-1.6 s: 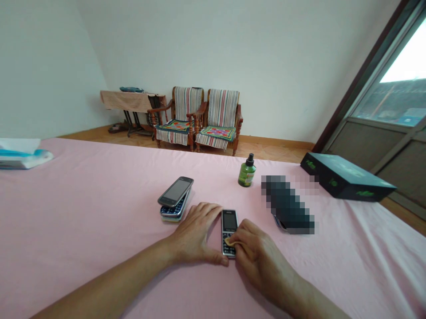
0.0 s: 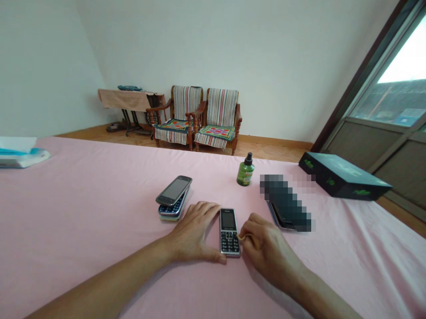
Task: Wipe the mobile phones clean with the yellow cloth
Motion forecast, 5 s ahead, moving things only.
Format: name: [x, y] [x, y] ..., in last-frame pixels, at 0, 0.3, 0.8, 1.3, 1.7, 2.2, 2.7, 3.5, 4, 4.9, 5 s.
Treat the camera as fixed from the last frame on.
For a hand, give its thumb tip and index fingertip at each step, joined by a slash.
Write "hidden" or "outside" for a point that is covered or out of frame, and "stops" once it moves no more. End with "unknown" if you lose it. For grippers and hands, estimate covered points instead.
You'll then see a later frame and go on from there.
yellow cloth: [241, 238] [237, 234] [231, 233] [226, 232] [224, 236] [227, 238] [238, 234] [234, 240] [230, 239] [223, 234] [222, 238]
right hand: [247, 239]/[238, 244] [243, 235]/[231, 238] [241, 236]/[230, 239] [239, 237]/[224, 237] [240, 238]/[225, 242] [240, 239]/[225, 244] [244, 235]/[233, 238] [246, 243]/[234, 247] [242, 245]/[228, 248] [234, 238]/[218, 240] [235, 242]/[218, 245]

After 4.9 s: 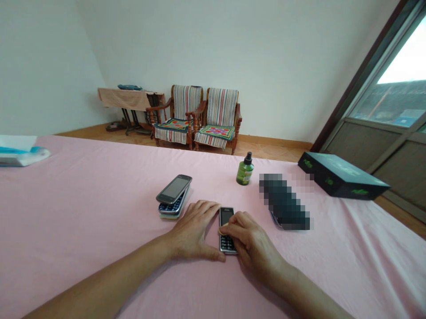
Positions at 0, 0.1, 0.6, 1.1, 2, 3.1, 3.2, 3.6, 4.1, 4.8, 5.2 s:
yellow cloth: [222, 232] [222, 236] [226, 248] [239, 234] [230, 252] [235, 255] [233, 256] [226, 252] [228, 250] [244, 242] [244, 245]
right hand: [233, 236]/[218, 238] [234, 240]/[218, 243] [240, 259]/[225, 267] [243, 235]/[234, 238] [238, 256]/[230, 267] [249, 262]/[239, 267] [245, 260]/[235, 266] [230, 256]/[227, 267] [241, 259]/[230, 264] [250, 252]/[237, 245] [252, 254]/[237, 248]

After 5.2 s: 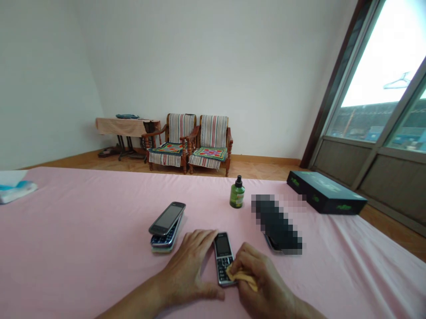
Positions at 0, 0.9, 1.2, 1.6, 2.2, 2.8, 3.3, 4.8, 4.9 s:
silver and black keypad phone: [224, 258] [226, 260] [230, 272] [232, 281] [230, 280] [232, 285] [230, 279] [229, 261] [228, 257]
yellow cloth: [242, 276] [245, 272] [247, 266] [246, 258] [244, 301] [231, 258] [246, 305] [248, 270] [249, 270]
left hand: [224, 302]/[221, 232] [224, 302]/[225, 233] [224, 312]/[228, 238] outside/[229, 238] outside/[229, 237] outside/[222, 227] outside/[227, 232] [229, 297]/[223, 273] [223, 288]/[222, 270]
right hand: [250, 286]/[234, 280] [251, 279]/[237, 275] [248, 258]/[239, 257] [243, 253]/[234, 254] [248, 312]/[237, 314] [231, 257]/[220, 261] [245, 310]/[230, 316] [238, 257]/[233, 259] [240, 256]/[234, 257]

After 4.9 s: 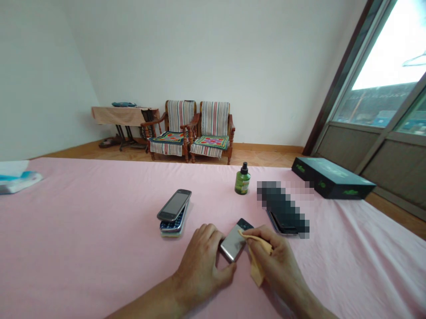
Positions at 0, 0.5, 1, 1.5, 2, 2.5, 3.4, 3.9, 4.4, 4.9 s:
silver and black keypad phone: [236, 240] [240, 235] [237, 231] [241, 245] [242, 238] [246, 236] [247, 232] [239, 239] stops
yellow cloth: [257, 253] [255, 251] [250, 251] [257, 232] [241, 269] [242, 264] [249, 252] [257, 234] stops
left hand: [232, 268]/[230, 252] [232, 260]/[238, 249] [233, 248]/[232, 237] [231, 267]/[242, 261] [235, 265]/[236, 246] [230, 260]/[237, 260] [237, 258]/[249, 250] [229, 251]/[240, 254] stops
right hand: [247, 239]/[242, 240] [246, 240]/[240, 242] [243, 245]/[236, 244] [254, 230]/[243, 225] [242, 271]/[227, 267] [242, 265]/[227, 260] [247, 248]/[234, 244] [255, 233]/[243, 228] [258, 228]/[247, 221] [254, 232]/[242, 226]

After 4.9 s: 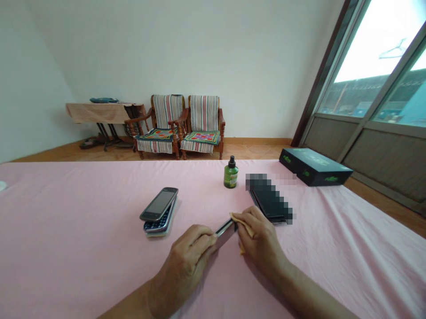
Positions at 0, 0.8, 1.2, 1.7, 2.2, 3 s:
yellow cloth: [243, 229] [211, 246] [245, 232] [243, 241] [242, 240] [242, 232]
left hand: [214, 245]/[223, 246] [211, 247]/[213, 220] [215, 247]/[224, 244] [213, 245]/[222, 242] stops
right hand: [239, 225]/[228, 220] [221, 255]/[204, 248] [241, 216]/[236, 214] [244, 222]/[237, 225] [245, 222]/[239, 230] [242, 216]/[234, 212]

